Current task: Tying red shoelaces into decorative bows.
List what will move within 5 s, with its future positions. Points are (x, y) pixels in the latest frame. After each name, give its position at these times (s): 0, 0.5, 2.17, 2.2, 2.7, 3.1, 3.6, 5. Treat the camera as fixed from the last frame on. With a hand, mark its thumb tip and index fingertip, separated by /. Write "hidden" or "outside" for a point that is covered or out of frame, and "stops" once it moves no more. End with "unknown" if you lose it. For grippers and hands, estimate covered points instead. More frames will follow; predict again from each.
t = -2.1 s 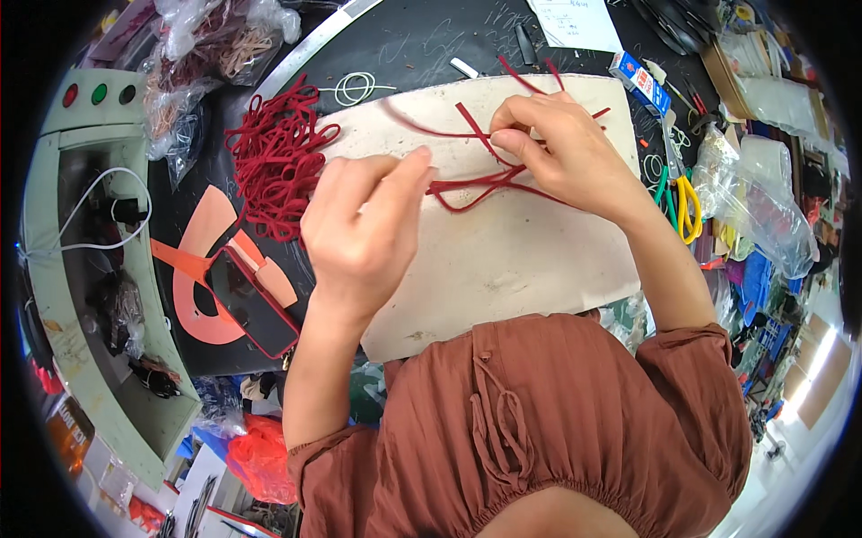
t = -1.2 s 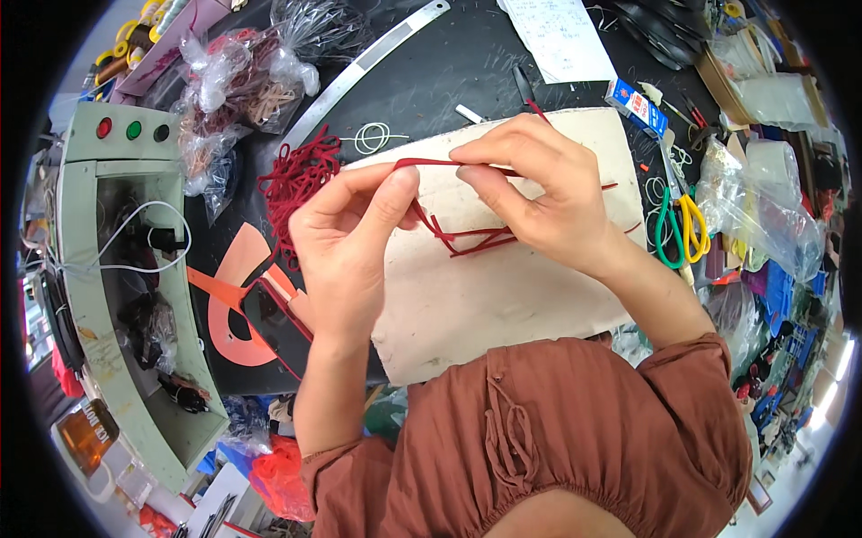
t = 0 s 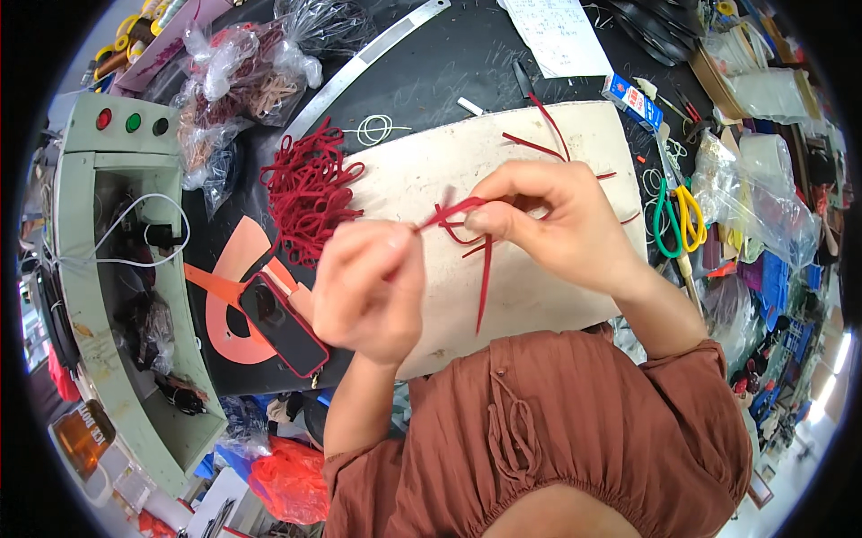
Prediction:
red shoelace: (461, 207) (432, 212) (472, 258) (471, 260) (469, 265) (450, 238) stops
left hand: (398, 237)/(396, 228) (426, 236)/(415, 206) (465, 249)/(462, 231) (465, 249)/(460, 230) (464, 257)/(440, 242) (425, 245)/(429, 238) (446, 251)/(443, 226) (434, 241)/(431, 222)
right hand: (481, 224)/(479, 214) (452, 212)/(449, 197) (473, 232)/(465, 226) (473, 237)/(465, 231) (494, 261)/(482, 255) (485, 247)/(474, 240) (475, 234)/(468, 228) (469, 246)/(461, 233)

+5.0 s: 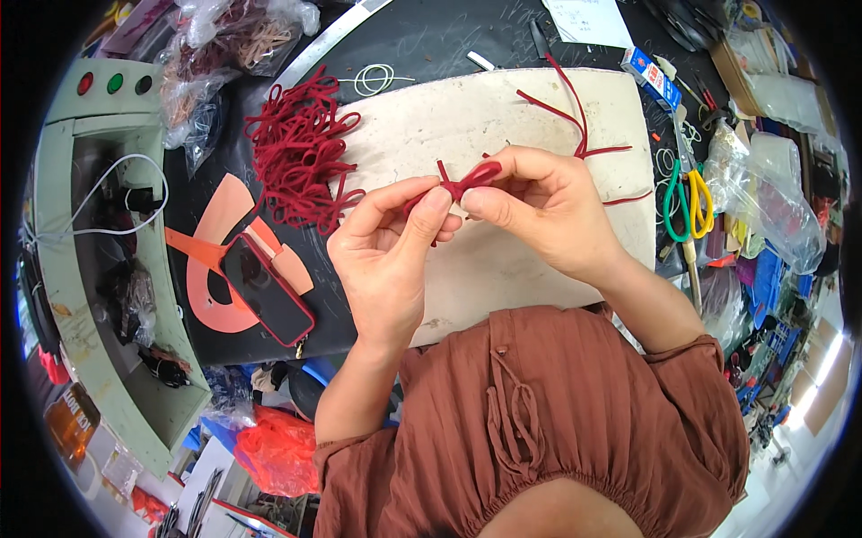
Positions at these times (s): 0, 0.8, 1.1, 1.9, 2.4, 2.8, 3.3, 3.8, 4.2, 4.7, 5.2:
red shoelace: (454, 190) (442, 204) (435, 199) (485, 228) (496, 245) (482, 224) (338, 179) hidden hidden hidden hidden
red shoelace: (585, 139) (585, 139) (585, 139) (585, 139) (585, 139) (585, 139) (585, 139) (540, 179) (513, 169) (475, 173) (455, 162)
left hand: (436, 199)/(433, 178) (391, 197)/(410, 194) (383, 183)/(399, 184) (488, 233)/(487, 236) (493, 261)/(496, 236) (470, 241)/(463, 192) (354, 200)/(346, 182) (439, 209)/(442, 196) (461, 181)/(485, 154) (441, 188)/(433, 177) (431, 180)/(422, 164)
right hand: (476, 207)/(467, 191) (471, 215)/(478, 213) (479, 216)/(477, 214) (499, 220)/(498, 220) (516, 218)/(510, 238) (506, 203)/(495, 212) (531, 166)/(525, 162) (553, 185)/(556, 174) (536, 180)/(529, 168) (544, 167)/(526, 151) (485, 171)/(476, 158)

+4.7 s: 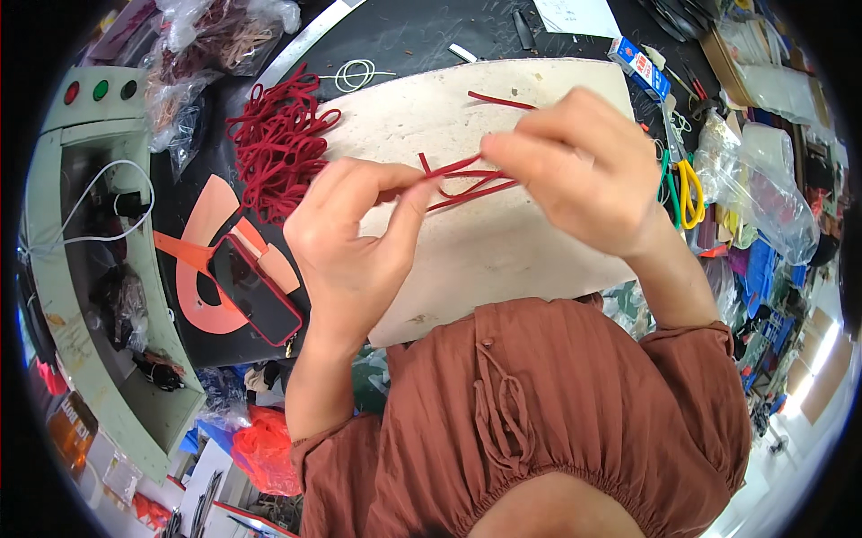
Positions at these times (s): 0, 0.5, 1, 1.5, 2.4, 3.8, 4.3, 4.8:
red shoelace: (455, 167) (434, 156) (450, 163) (471, 167) (477, 257) (461, 233) (440, 202) (438, 199)
left hand: (421, 183)/(412, 172) (409, 175)/(400, 159) (439, 187)/(430, 150) (412, 197)/(411, 190) (475, 257)/(479, 239) (450, 235)/(444, 207) (393, 205)/(398, 203) (419, 212)/(416, 184)
right hand: (526, 160)/(505, 143) (464, 164)/(455, 152) (474, 158)/(454, 155) (480, 190)/(480, 179) (467, 111)/(430, 110) (471, 207)/(456, 200) (490, 206)/(483, 201) (466, 196)/(457, 190)

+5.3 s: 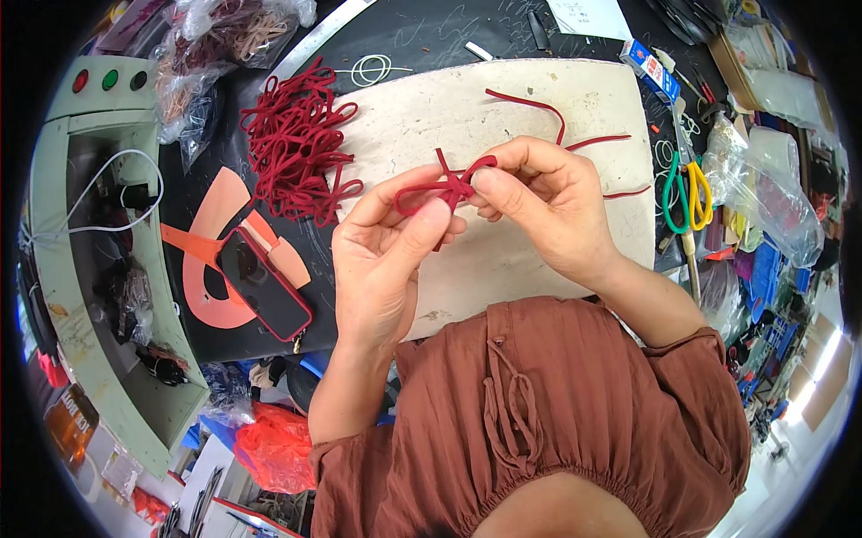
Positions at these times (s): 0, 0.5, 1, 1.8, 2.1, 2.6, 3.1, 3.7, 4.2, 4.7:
red shoelace: (457, 187) (454, 181) (457, 178) (455, 186) (446, 193) (446, 174) (474, 190) (491, 237) (478, 200) (468, 193)
left hand: (440, 209)/(434, 171) (431, 190)/(434, 170) (435, 186)/(434, 169) (426, 180)/(431, 167) (407, 177)/(419, 178) (390, 155)/(403, 153) (452, 183)/(465, 177) (485, 238)/(484, 251) (465, 220)/(458, 179) (431, 200)/(438, 177)
right hand: (486, 182)/(476, 179) (483, 176)/(470, 173) (481, 172)/(476, 177) (478, 208)/(476, 203) (477, 211)/(475, 205) (492, 168)/(475, 169) (497, 175)/(487, 176) (498, 213)/(491, 240) (497, 190)/(484, 179) (506, 163)/(487, 167)

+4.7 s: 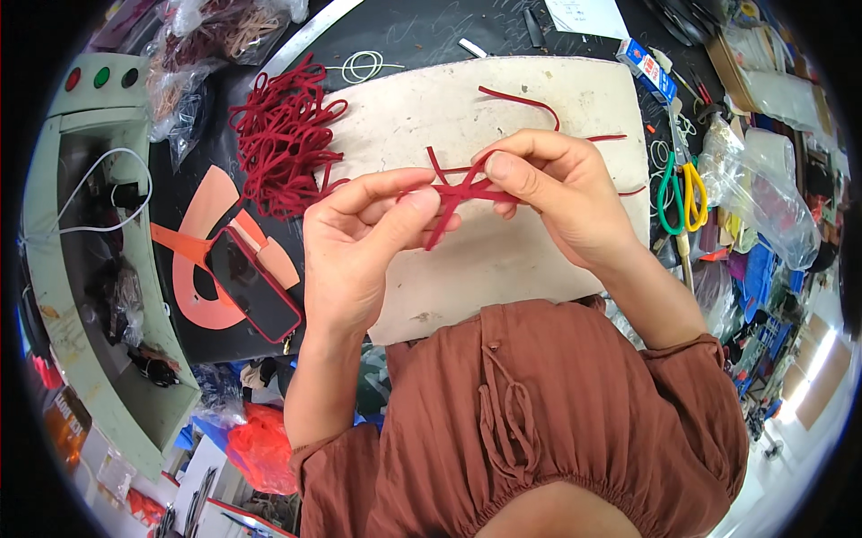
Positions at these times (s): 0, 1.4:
left hand: (420, 200)/(427, 175) (429, 174)/(422, 157)
right hand: (498, 162)/(478, 165) (510, 150)/(504, 136)

